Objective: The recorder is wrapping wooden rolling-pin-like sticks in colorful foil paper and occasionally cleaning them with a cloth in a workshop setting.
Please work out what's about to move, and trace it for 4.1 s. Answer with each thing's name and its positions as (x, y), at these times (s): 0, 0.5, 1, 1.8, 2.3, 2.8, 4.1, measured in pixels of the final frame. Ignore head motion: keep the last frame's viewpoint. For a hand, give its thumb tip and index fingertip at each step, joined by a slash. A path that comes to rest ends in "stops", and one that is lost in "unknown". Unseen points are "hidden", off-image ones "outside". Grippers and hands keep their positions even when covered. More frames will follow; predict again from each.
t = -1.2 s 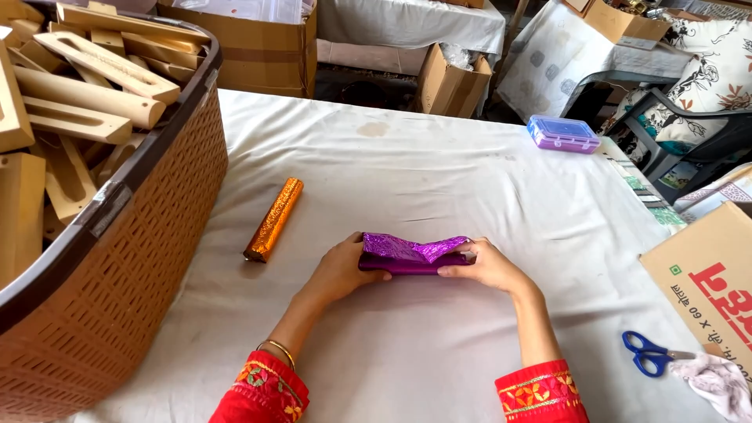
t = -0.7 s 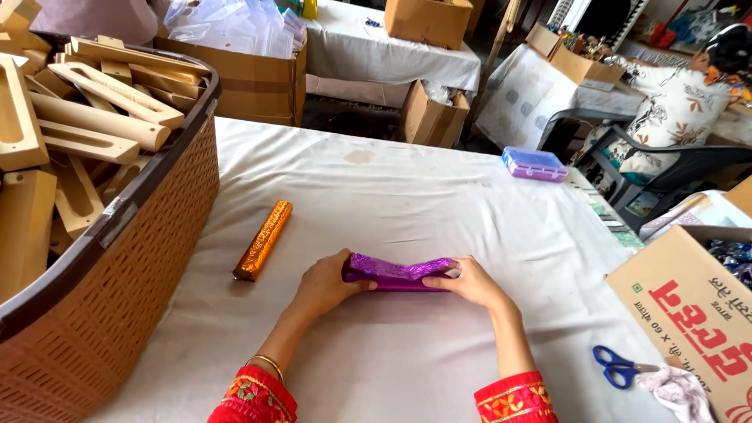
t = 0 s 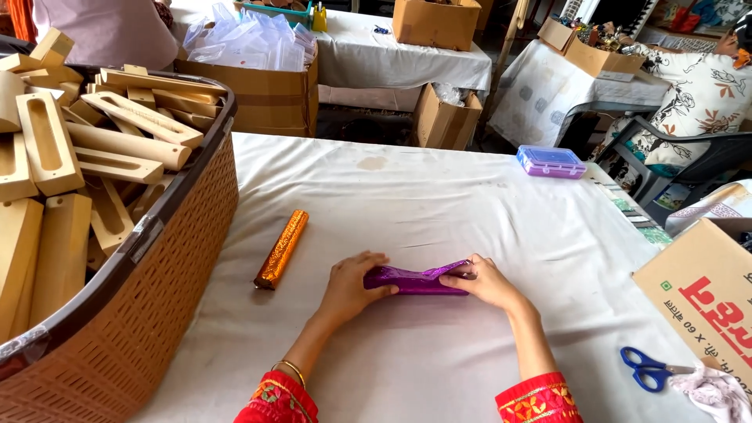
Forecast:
left hand: (397, 288)/(383, 256) (385, 281)/(390, 269) (398, 286)/(395, 276) (385, 282)/(391, 273) (388, 287)/(399, 272) stops
right hand: (443, 280)/(457, 272) (441, 281)/(454, 272) (447, 281)/(469, 246) (424, 282)/(415, 274) (411, 293)/(414, 277) (411, 290)/(416, 277) (413, 285)/(408, 270)

